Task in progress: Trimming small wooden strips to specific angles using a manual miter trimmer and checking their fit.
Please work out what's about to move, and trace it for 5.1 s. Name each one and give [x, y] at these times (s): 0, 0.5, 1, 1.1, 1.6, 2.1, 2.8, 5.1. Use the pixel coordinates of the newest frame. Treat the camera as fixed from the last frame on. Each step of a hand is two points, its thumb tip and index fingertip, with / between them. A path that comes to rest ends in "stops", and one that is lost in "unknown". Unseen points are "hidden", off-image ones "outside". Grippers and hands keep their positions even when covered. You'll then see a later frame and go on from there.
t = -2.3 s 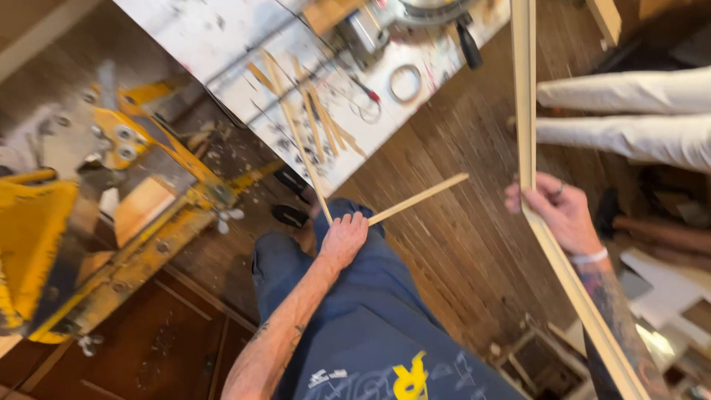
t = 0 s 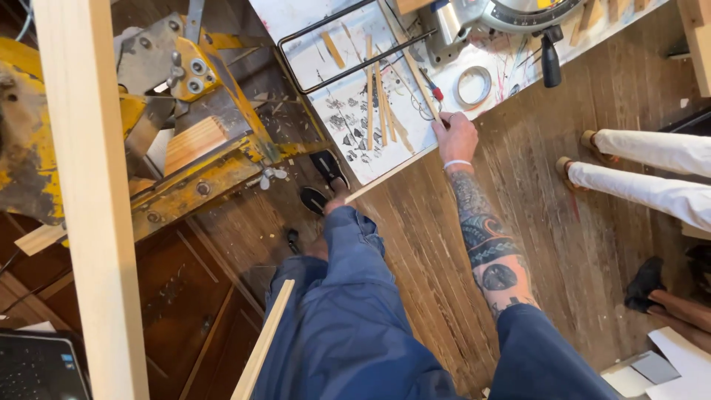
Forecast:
large L-shaped wooden frame half: hidden hidden outside outside outside outside outside [341, 274]
right hand: [432, 124]/[440, 116] [430, 112]/[438, 106] [393, 207]/[373, 211] [386, 248]/[362, 234] [410, 273]/[398, 242] [392, 277]/[383, 245] [405, 327]/[407, 293] [438, 141]/[446, 122]

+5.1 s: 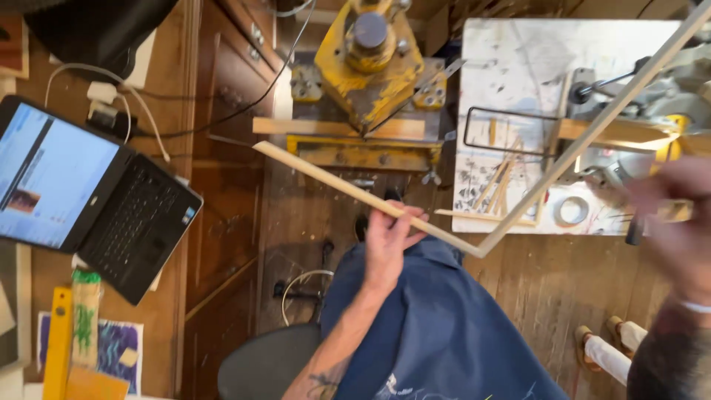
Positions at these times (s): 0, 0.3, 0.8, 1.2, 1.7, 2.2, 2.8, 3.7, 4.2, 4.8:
large L-shaped wooden frame half: [480, 251] [489, 246] [500, 240] [501, 239] [530, 237] [555, 225] [565, 207] [577, 116] [556, 111] [550, 115]
left hand: [408, 215]/[402, 210] [417, 214]/[414, 210] [408, 206]/[407, 204] [408, 210]/[407, 206] [438, 243]/[445, 226] [419, 249]/[420, 234] [445, 216]/[445, 207] [447, 146]/[454, 135] [430, 142]/[438, 116] [409, 141]/[424, 111]
right hand: [631, 189]/[648, 179] [497, 245]/[492, 228] [519, 239]/[514, 216] [512, 241]/[514, 218] [548, 243]/[564, 224] [578, 235]/[603, 226] [513, 235]/[523, 218] [521, 117]/[505, 115] [500, 115]/[493, 121] [498, 122]/[486, 122]

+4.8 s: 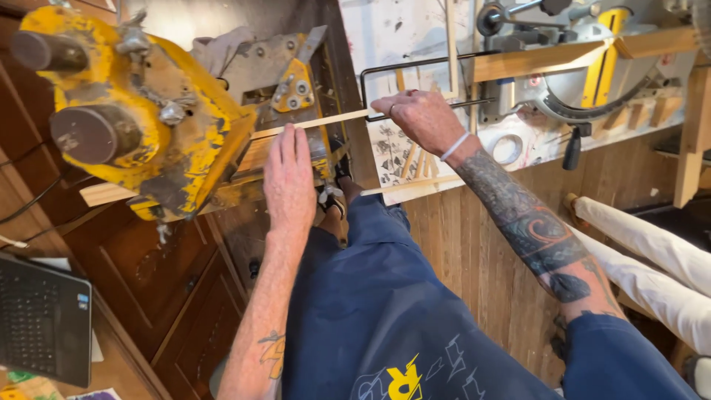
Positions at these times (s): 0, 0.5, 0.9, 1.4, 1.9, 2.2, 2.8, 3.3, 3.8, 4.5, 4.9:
large L-shaped wooden frame half: [452, 94] [465, 96] [533, 138] [588, 146] [629, 170] [627, 188] [630, 227] [658, 242] [617, 246] [624, 270] [627, 263]
short wooden offcut: [400, 80] [400, 80] [400, 80] [400, 80] hidden hidden hidden [459, 227] [391, 260] [377, 284] [388, 264]
left hand: [294, 168]/[298, 130] [324, 162]/[313, 121] [420, 219]/[426, 206] [435, 163]/[436, 158] [433, 98]/[416, 77] [420, 101]/[411, 91] [462, 107]/[465, 112] [447, 223]/[456, 220] [389, 246]/[393, 252] [369, 276]/[371, 268] [360, 268]/[376, 250]
right hand: [395, 110]/[382, 111] [398, 110]/[381, 109] [467, 149]/[448, 143] [506, 171]/[488, 170] [570, 184]/[548, 186] [563, 203]/[546, 201] [569, 228]/[560, 225] [574, 249]/[545, 233] [526, 242]/[508, 240] [519, 252]/[504, 254] [525, 245]/[500, 239]

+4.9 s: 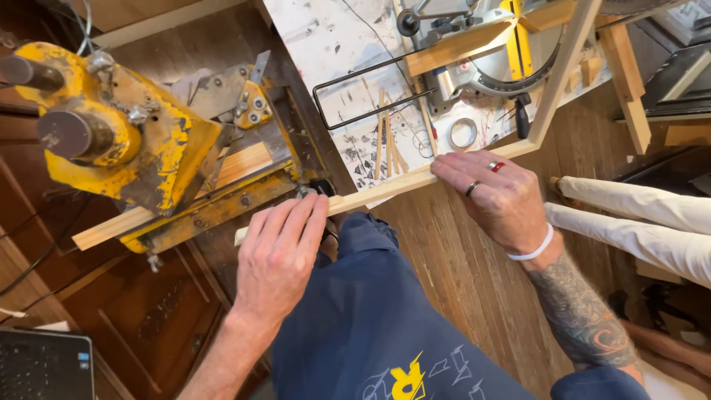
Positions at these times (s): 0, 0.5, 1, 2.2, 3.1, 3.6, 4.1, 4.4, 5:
large L-shaped wooden frame half: [530, 144] [534, 139] [468, 120] [379, 72] [379, 78] [375, 85] [379, 86] [382, 83] [372, 82]
left hand: [313, 217]/[325, 199] [312, 214]/[323, 201] [299, 172]/[307, 161] [297, 160]/[269, 139] [304, 164]/[259, 136] [303, 161]/[259, 136] [303, 158]/[259, 135] [303, 156]/[257, 136] [305, 162]/[260, 138]
right hand: [454, 165]/[434, 168] [448, 167]/[425, 166] [335, 160]/[322, 159] [296, 123]/[285, 123] [274, 135]/[260, 129] [273, 139]/[249, 131] [271, 137]/[262, 133] [271, 140]/[263, 131] [288, 135]/[263, 134]

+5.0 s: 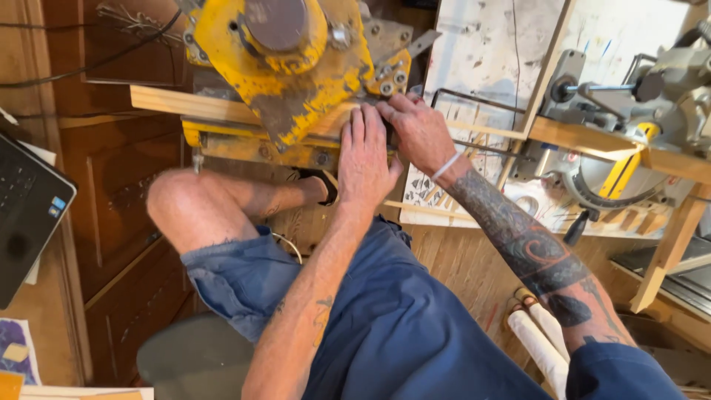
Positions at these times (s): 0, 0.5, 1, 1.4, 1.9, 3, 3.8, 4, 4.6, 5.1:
large L-shaped wooden frame half: [519, 134] [516, 129] [527, 133] [528, 132] [525, 133] [516, 133] [521, 135] [521, 137] [535, 142] [632, 151]
left hand: [397, 159]/[375, 111] [401, 159]/[378, 113] [394, 163]/[377, 113] [391, 162]/[377, 112] [393, 160]/[374, 113] [395, 162]/[377, 119] [393, 165]/[376, 115] [393, 167]/[376, 116] [416, 162]/[408, 141] [464, 233]/[453, 206]
right hand: [398, 124]/[375, 107] [403, 125]/[393, 114] [397, 129]/[381, 114] [396, 124]/[382, 113] [412, 125]/[395, 112] [394, 125]/[388, 122] [398, 124]/[386, 115] [395, 125]/[384, 116] [412, 124]/[400, 119] [511, 227]/[489, 203]

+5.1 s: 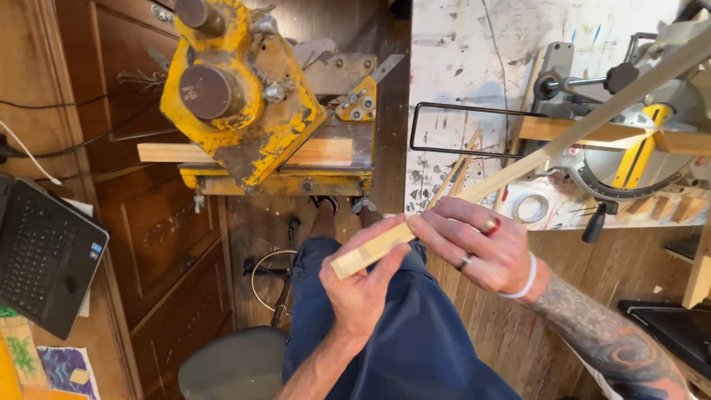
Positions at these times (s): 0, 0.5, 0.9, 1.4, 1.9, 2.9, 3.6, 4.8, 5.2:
large L-shaped wooden frame half: [544, 156] [547, 166] [546, 168] [545, 171] [566, 187] [482, 137] [469, 139] [481, 146] [476, 140]
short wooden offcut: [353, 261] [359, 296] [362, 300] [341, 289] [334, 214] hidden hidden hidden hidden
left hand: [407, 246]/[397, 222] [418, 282]/[405, 249] [409, 294]/[395, 263] [401, 282]/[390, 247] [391, 219]/[383, 198] [362, 178]/[345, 140] [365, 180]/[344, 141] [367, 185]/[351, 148] [365, 180]/[346, 140]
right hand: [438, 239]/[416, 219] [434, 270]/[418, 257] [452, 266]/[435, 253] [429, 266]/[406, 256] [411, 209]/[379, 206] [355, 135]/[345, 137] [356, 139]/[343, 136] [360, 147]/[345, 140] [359, 137]/[344, 134]

